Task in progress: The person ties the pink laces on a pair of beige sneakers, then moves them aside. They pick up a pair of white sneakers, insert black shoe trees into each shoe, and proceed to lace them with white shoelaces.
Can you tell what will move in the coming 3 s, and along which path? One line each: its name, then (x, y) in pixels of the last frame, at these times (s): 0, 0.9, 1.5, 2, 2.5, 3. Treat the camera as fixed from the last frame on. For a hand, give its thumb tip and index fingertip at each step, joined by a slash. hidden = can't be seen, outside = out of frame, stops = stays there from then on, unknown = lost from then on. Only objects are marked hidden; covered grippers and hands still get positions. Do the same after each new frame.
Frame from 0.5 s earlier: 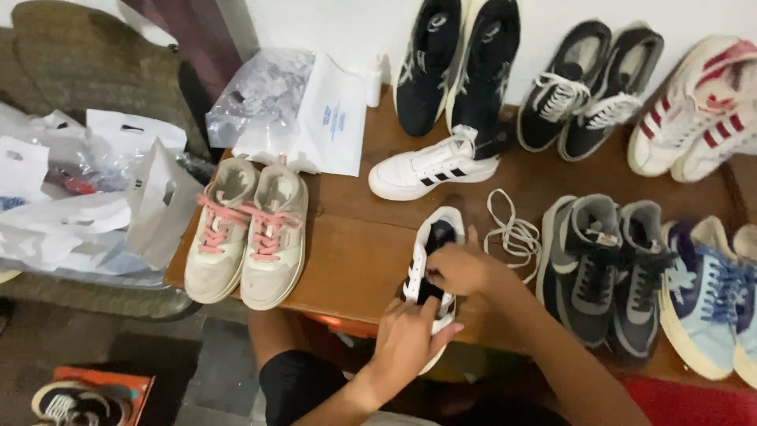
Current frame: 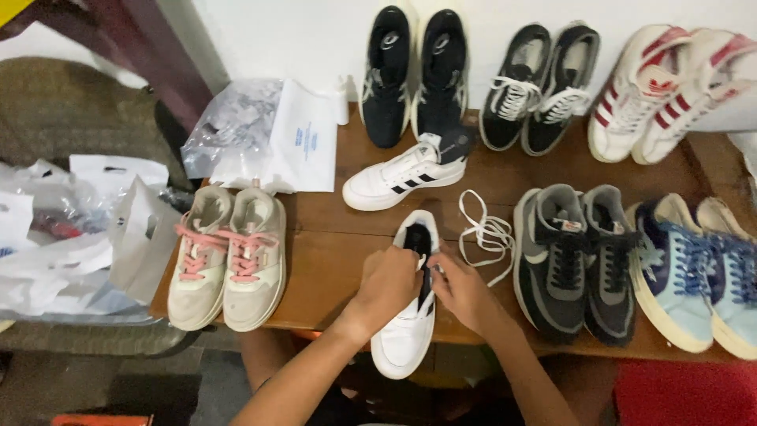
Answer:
white sneaker with black stripes: (407, 296) (405, 301) (401, 298) (411, 295) (413, 273) (414, 278)
white sneaker with black stripes and black tag: (406, 176) (406, 176) (406, 176) (406, 176) (415, 168) (427, 168)
left hand: (418, 273)/(407, 280) (391, 247)/(413, 241) (384, 253)/(394, 242) (404, 282)/(386, 244) (389, 207)/(363, 163) (389, 187)/(388, 153)
right hand: (433, 275)/(430, 265) (387, 285)/(400, 255) (393, 262)/(399, 246) (433, 271)/(443, 244) (448, 261)/(455, 236) (445, 261)/(452, 235)

